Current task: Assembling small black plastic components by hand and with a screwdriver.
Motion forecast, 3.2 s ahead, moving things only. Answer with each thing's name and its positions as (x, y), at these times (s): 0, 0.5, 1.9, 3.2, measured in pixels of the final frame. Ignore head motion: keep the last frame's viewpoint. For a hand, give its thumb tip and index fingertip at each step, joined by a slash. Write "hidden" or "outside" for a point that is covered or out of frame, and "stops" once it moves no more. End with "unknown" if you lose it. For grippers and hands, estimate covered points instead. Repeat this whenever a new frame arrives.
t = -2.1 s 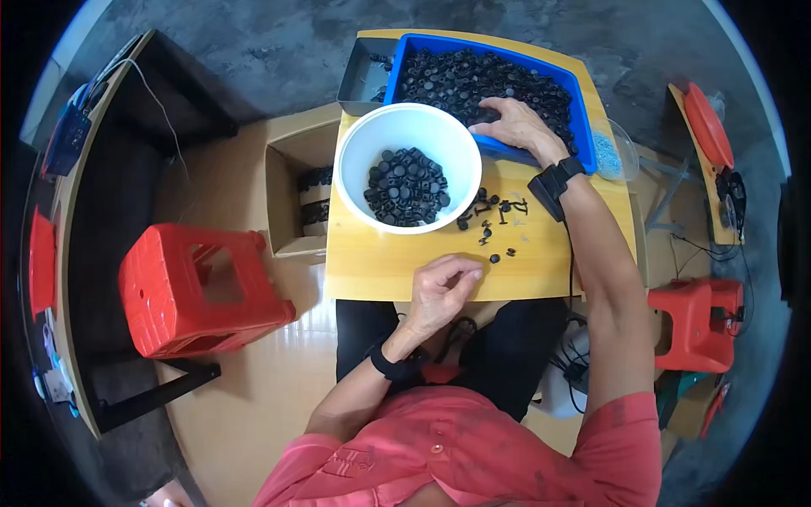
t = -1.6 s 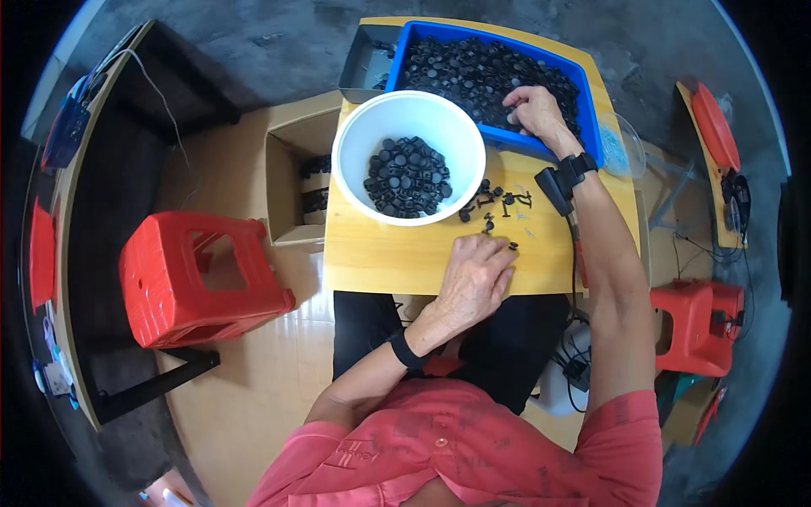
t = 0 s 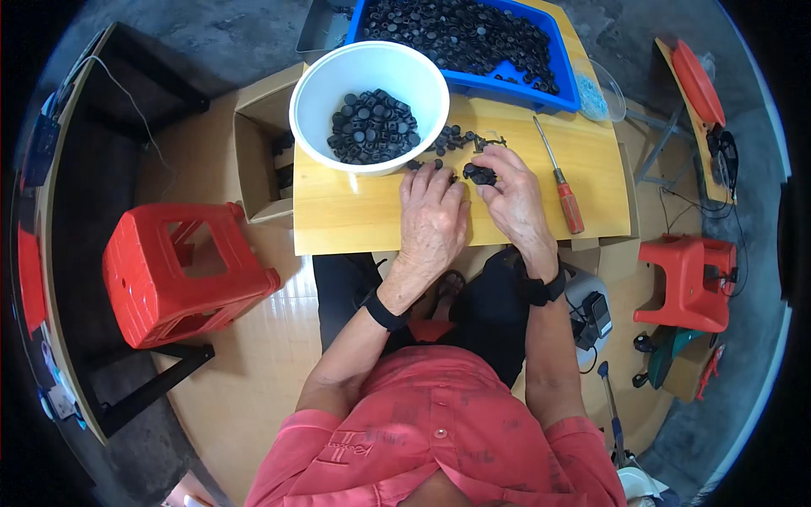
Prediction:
small black plastic cap: (452, 179) (452, 179) (481, 212) (478, 209)
left hand: (462, 203)/(462, 185) (474, 205)/(473, 186) (474, 225)/(471, 212) (473, 221)/(470, 208)
right hand: (488, 186)/(480, 164) (524, 195)/(522, 180) (525, 177)/(523, 174) (515, 170)/(514, 168)

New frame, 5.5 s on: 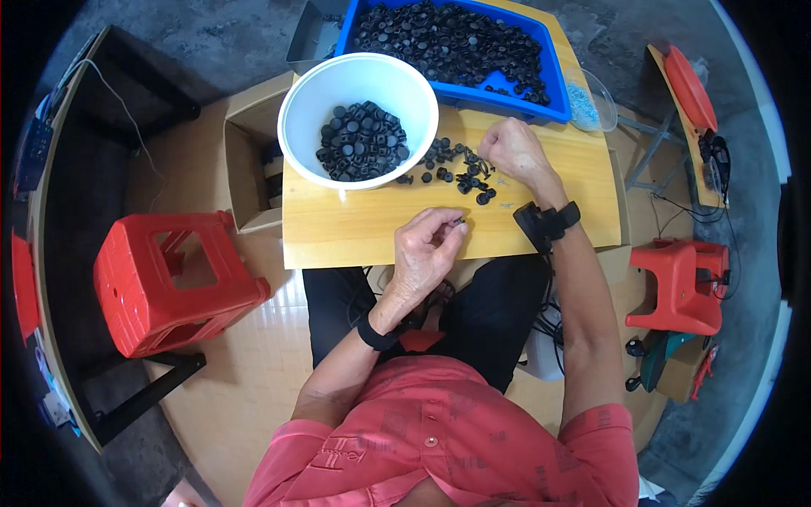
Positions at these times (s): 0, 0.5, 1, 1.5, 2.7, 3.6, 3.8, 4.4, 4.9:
tiny metal spring: hidden hidden (475, 170) (454, 188) (459, 198) (465, 209) (470, 212) stops
tiny metal spring: hidden hidden (475, 170) (457, 189) (460, 200) (466, 209) (471, 212) (471, 216) (474, 210)
left hand: (462, 228)/(459, 217) (462, 227)/(459, 216) (445, 201)/(450, 190) (444, 192)/(448, 189) (453, 205)/(449, 193) (462, 216)/(456, 211) (467, 219)/(460, 213) (469, 224)/(461, 216) (469, 223)/(469, 210)
right hand: (491, 147)/(494, 148) (491, 154)/(499, 158) (480, 169)/(483, 171) (463, 193)/(467, 191) (469, 190)/(464, 202) (474, 208)/(471, 209) (477, 206)/(474, 213) (478, 210)/(477, 219) (481, 212)/(478, 213)

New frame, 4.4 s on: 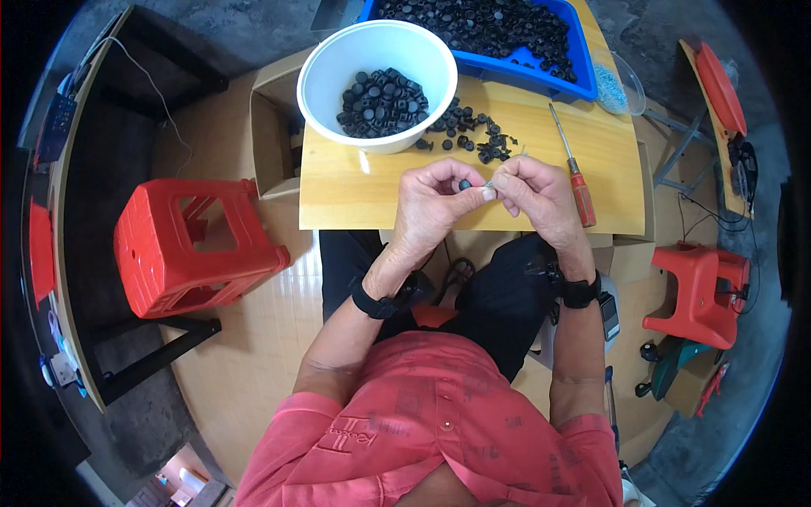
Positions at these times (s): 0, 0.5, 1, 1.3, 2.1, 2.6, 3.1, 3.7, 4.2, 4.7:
tiny metal spring: (489, 185) (493, 181) (495, 179) (489, 175) (468, 176) (453, 178) (446, 184) (487, 190) (493, 182) (498, 175)
tiny metal spring: (490, 185) (495, 180) (496, 179) (490, 175) (471, 176) (456, 178) (449, 184) (488, 190) (494, 182) (500, 176)
left hand: (488, 193)/(481, 184) (488, 192)/(489, 180) (489, 184)/(492, 178) (483, 177)/(483, 173) (460, 185)/(460, 173) (445, 184)/(448, 181) (437, 189)/(444, 188) (477, 191)/(483, 192) (485, 178)/(488, 183) (490, 179)/(493, 176)
right hand: (498, 179)/(497, 189) (501, 182)/(498, 183) (499, 181)/(501, 182) (494, 175)/(493, 175) (476, 163)/(475, 182) (459, 176)/(462, 183) (454, 192)/(446, 180) (492, 194)/(496, 190) (500, 183)/(501, 180) (508, 181)/(506, 180)

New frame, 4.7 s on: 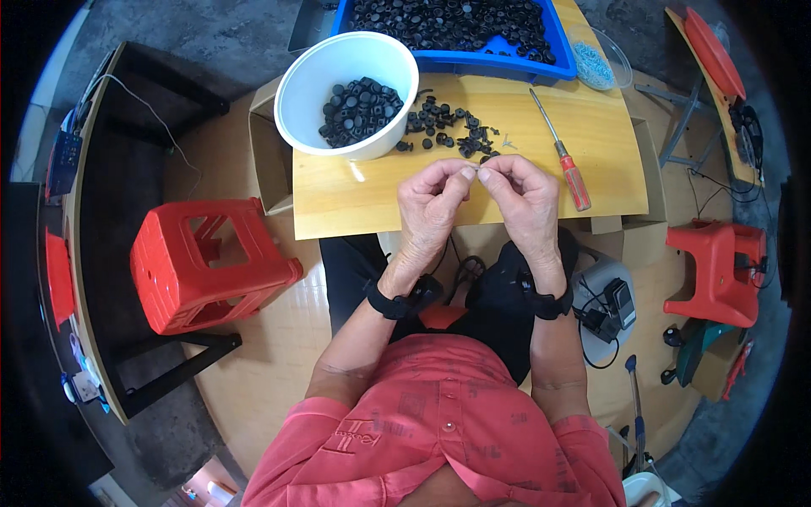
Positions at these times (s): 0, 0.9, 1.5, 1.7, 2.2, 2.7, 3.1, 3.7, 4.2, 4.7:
tiny metal spring: (476, 167) (488, 171) (492, 174) (491, 174) (491, 170) (493, 169) (496, 173) stops
tiny metal spring: (479, 167) (489, 171) (493, 174) (493, 175) (493, 170) (496, 169) (498, 173) stops
left hand: (468, 172)/(472, 168) (482, 174)/(485, 163) (487, 183)/(488, 176) (488, 181)/(486, 174) (486, 178)/(486, 179) (487, 176)/(489, 180) (486, 173)/(491, 178) (486, 169)/(495, 179) stops
right hand: (486, 171)/(486, 171) (498, 169)/(491, 174) (503, 175)/(497, 175) (505, 175)/(497, 177) (502, 174)/(500, 173) (505, 173)/(506, 169) (506, 174)/(504, 173) (509, 165)/(505, 176) (509, 176)/(511, 171) (514, 170)/(514, 174)

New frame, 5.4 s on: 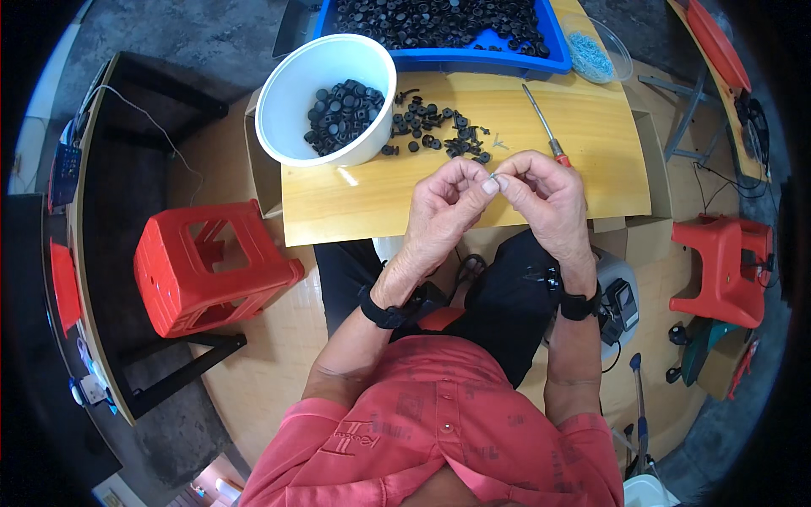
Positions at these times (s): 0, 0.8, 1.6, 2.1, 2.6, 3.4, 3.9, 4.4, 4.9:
small black plastic cap: hidden (460, 218) (461, 208) hidden hidden hidden hidden (412, 203) (385, 225)
tiny metal spring: (494, 176) (490, 180) (490, 182) (492, 178) (490, 178) (493, 185) (500, 158) (503, 168) (503, 171)
left hand: (484, 179)/(489, 188) (471, 173)/(481, 205) (480, 178)/(484, 178) (480, 176)/(481, 177) (475, 170)/(478, 181) (476, 170)/(479, 184) (467, 152)/(475, 166) (410, 159)/(425, 174) (384, 188)/(395, 194)
right hand: (502, 181)/(500, 178) (502, 182)/(498, 176) (500, 183)/(498, 179) (500, 182)/(500, 179) (499, 181)/(498, 174) (501, 187)/(501, 181) (506, 162)/(502, 154) (513, 166)/(511, 157) (460, 196)/(458, 188)

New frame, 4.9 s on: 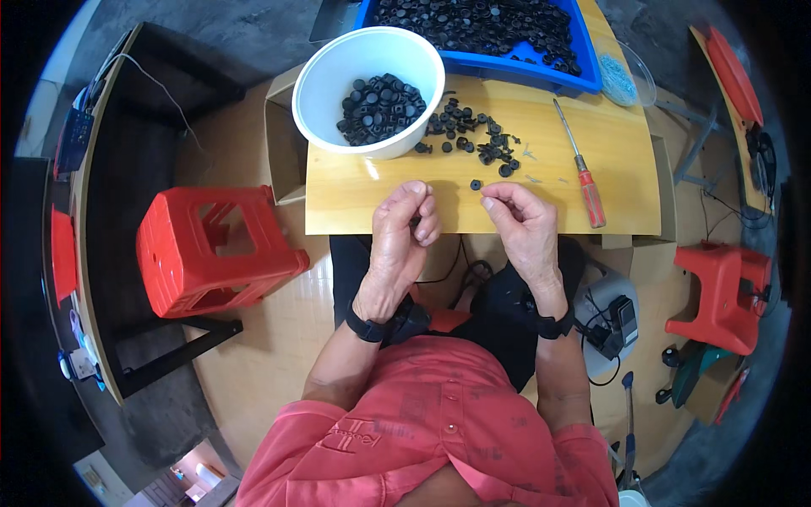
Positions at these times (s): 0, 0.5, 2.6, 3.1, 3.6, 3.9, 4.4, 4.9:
small black plastic cap: (414, 222) hidden (497, 260) (495, 268) (498, 270) (498, 267) (496, 268) (492, 273)
tiny metal spring: hidden (468, 219) (516, 254) (512, 272) (509, 272) (505, 272) hidden hidden
left hand: (417, 184)/(427, 192) (457, 213)/(471, 226) (489, 268)/(493, 246) (486, 278)/(487, 255) (485, 280)/(488, 252) (487, 280)/(488, 251) (485, 279)/(488, 254) (478, 277)/(478, 258)
right hand: (489, 201)/(487, 193) (479, 230)/(480, 216) (532, 250)/(523, 248) (525, 270)/(526, 267) (518, 270)/(523, 268) (515, 271)/(522, 269) (506, 275)/(513, 265) (500, 282)/(513, 267)

